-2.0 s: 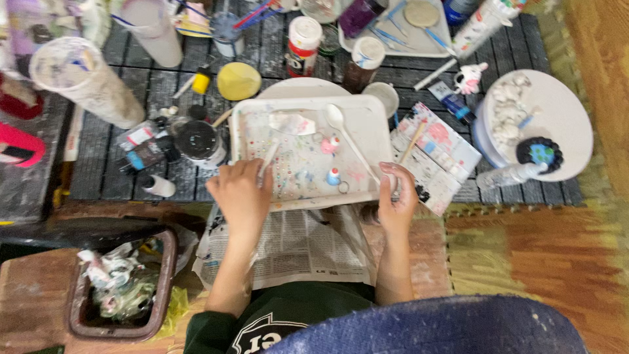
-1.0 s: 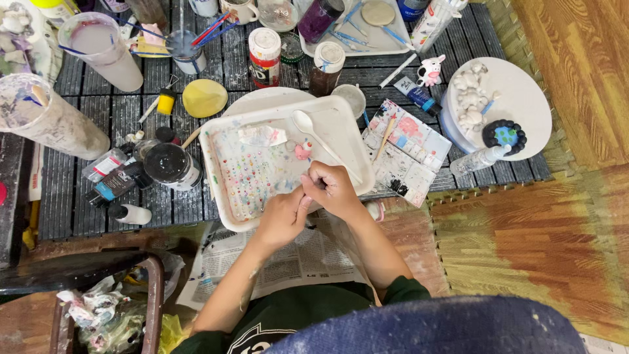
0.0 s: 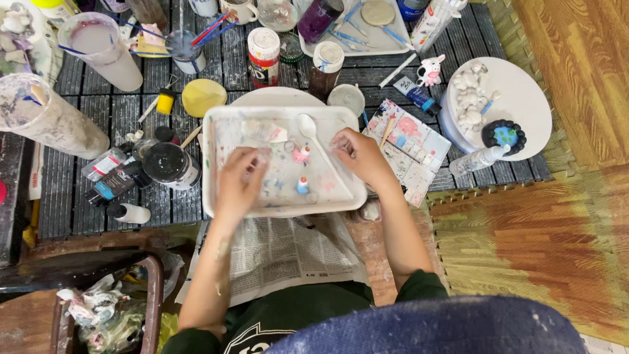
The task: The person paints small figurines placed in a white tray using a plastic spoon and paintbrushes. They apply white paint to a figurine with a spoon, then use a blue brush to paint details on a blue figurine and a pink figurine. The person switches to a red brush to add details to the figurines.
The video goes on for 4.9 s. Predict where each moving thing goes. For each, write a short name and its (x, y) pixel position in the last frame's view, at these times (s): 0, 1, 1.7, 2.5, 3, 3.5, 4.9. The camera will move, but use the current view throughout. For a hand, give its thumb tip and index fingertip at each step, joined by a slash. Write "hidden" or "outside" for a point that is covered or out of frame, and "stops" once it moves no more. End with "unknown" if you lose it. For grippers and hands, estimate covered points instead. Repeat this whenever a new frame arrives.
left hand: (268, 162)/(272, 151) (294, 125)/(301, 116) (292, 125)/(299, 119) (292, 124)/(301, 118) (292, 124)/(299, 118) (289, 119)/(293, 113) (259, 188)/(253, 177)
right hand: (333, 153)/(335, 143) (326, 126)/(315, 108) (319, 128)/(312, 118) (318, 128)/(310, 120) (321, 129)/(316, 111) (331, 140)/(333, 131) (340, 165)/(344, 147)

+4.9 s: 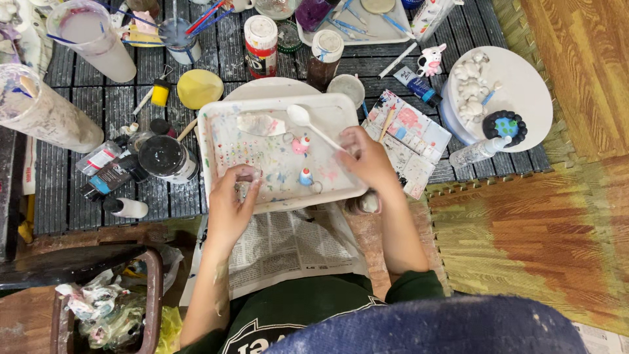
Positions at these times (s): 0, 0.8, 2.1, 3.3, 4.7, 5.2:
white plastic spoon: (324, 135) (339, 128) (362, 172) (360, 181) stops
left hand: (257, 181)/(250, 171) (274, 161)/(281, 154) (279, 165)/(291, 161) (279, 171)/(286, 173) stops
right hand: (338, 157)/(343, 139) (365, 138)/(370, 125) (413, 179)/(404, 171) (412, 188)/(405, 180) stops

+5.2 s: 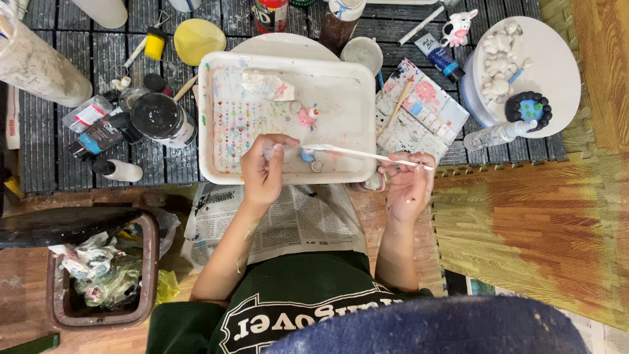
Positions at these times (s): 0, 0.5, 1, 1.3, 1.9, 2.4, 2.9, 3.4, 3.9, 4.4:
white paint-stained tray: (287, 120) (287, 120) (287, 120) (287, 120) (288, 119) (298, 109) (301, 105) (299, 112) (292, 116) (290, 115)
white plastic spoon: (368, 155) (373, 155) (372, 160) (368, 157) (379, 146) (396, 124) (399, 115) (393, 111) (382, 138) (368, 145)
left hand: (278, 145)/(284, 144) (287, 148)/(293, 150) (289, 148)/(297, 149) (284, 146)/(291, 146) (278, 146)/(291, 151) (281, 168)/(290, 172) (282, 166)/(291, 166) (263, 154)/(268, 158) (263, 161)/(267, 166) (274, 166)/(276, 168)
right hand: (421, 165)/(416, 158) (426, 166)/(422, 159) (425, 165)/(419, 160) (423, 164)/(415, 161) (427, 158)/(423, 155) (449, 146)/(444, 144) (447, 135)/(441, 132) (452, 137)/(445, 130) (437, 140)/(430, 136) (415, 144)/(411, 139)

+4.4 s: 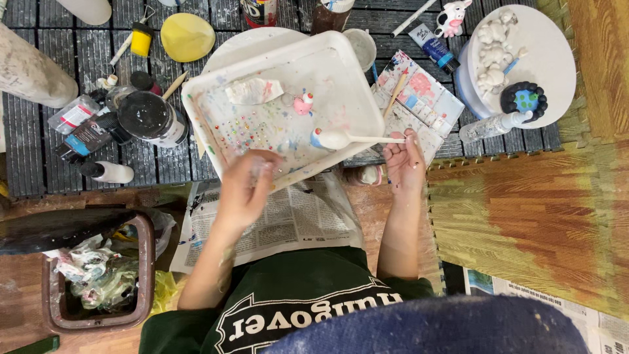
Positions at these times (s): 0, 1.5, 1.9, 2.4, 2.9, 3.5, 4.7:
white plastic spoon: (365, 140) (363, 140) (362, 146) (358, 150) (358, 152) (358, 153) (363, 148)
left hand: (268, 165)/(270, 166) (305, 157)/(289, 154) (304, 150)/(291, 147) (307, 147)/(295, 147) (293, 147)/(285, 144) (298, 158)/(301, 146) (234, 148)/(222, 141)
right hand: (412, 138)/(408, 132) (399, 141)/(394, 136) (398, 145)/(393, 139) (395, 148)/(391, 143) (393, 148)/(389, 143) (393, 148)/(388, 142) (400, 146)/(397, 142)

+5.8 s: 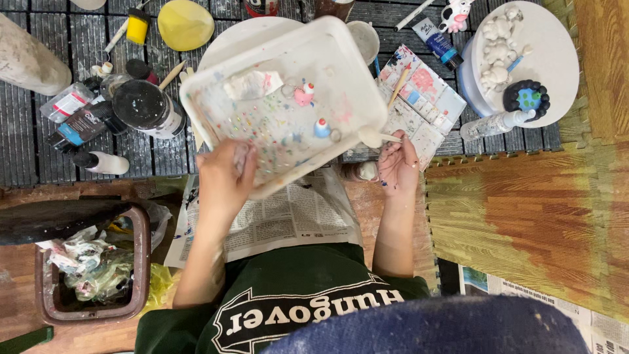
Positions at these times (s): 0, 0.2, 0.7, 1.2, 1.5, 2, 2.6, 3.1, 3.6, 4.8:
white paint-stained tray: (284, 106) (290, 100) (297, 91) (293, 100) (279, 108) (265, 107) (265, 107) (265, 107) (265, 107) (273, 108)
white plastic spoon: (381, 138) (390, 127) (379, 101) (386, 110) (383, 110) (335, 123) (335, 121) (335, 119) (334, 119) (356, 98)
left hand: (252, 152)/(246, 154) (238, 152)/(232, 157) (268, 155)/(261, 155) (230, 129)/(221, 126) (288, 161)/(278, 157) (264, 149)/(261, 148) (270, 151)/(275, 144) (264, 153)/(266, 149) (265, 154)/(274, 143) (263, 154)/(254, 154)
right hand: (406, 137)/(400, 134) (421, 136)/(413, 133) (425, 139)/(413, 133) (435, 134)/(427, 130) (435, 124)/(424, 121) (400, 129)/(388, 127) (401, 129)/(387, 127) (400, 127)/(386, 125) (400, 127)/(385, 126) (421, 116)/(404, 110)

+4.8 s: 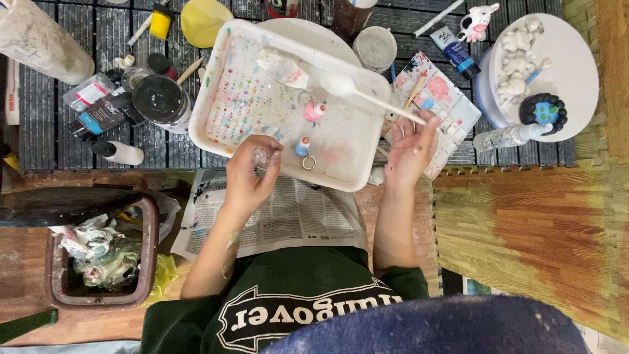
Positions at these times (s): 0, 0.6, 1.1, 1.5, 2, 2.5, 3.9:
white plastic spoon: (374, 99) (340, 74) stops
left hand: (277, 151)/(268, 151) (274, 150)/(262, 154) (266, 153)/(266, 145) (296, 160)/(297, 146) (307, 173)/(313, 165) (300, 160)/(314, 159) (279, 147)/(305, 142)
right hand: (438, 122)/(421, 114) (393, 73)/(410, 57) (351, 118)/(350, 112) (323, 158)/(324, 143) (312, 169)/(315, 162) (279, 208)/(306, 141) (280, 182)/(293, 138)

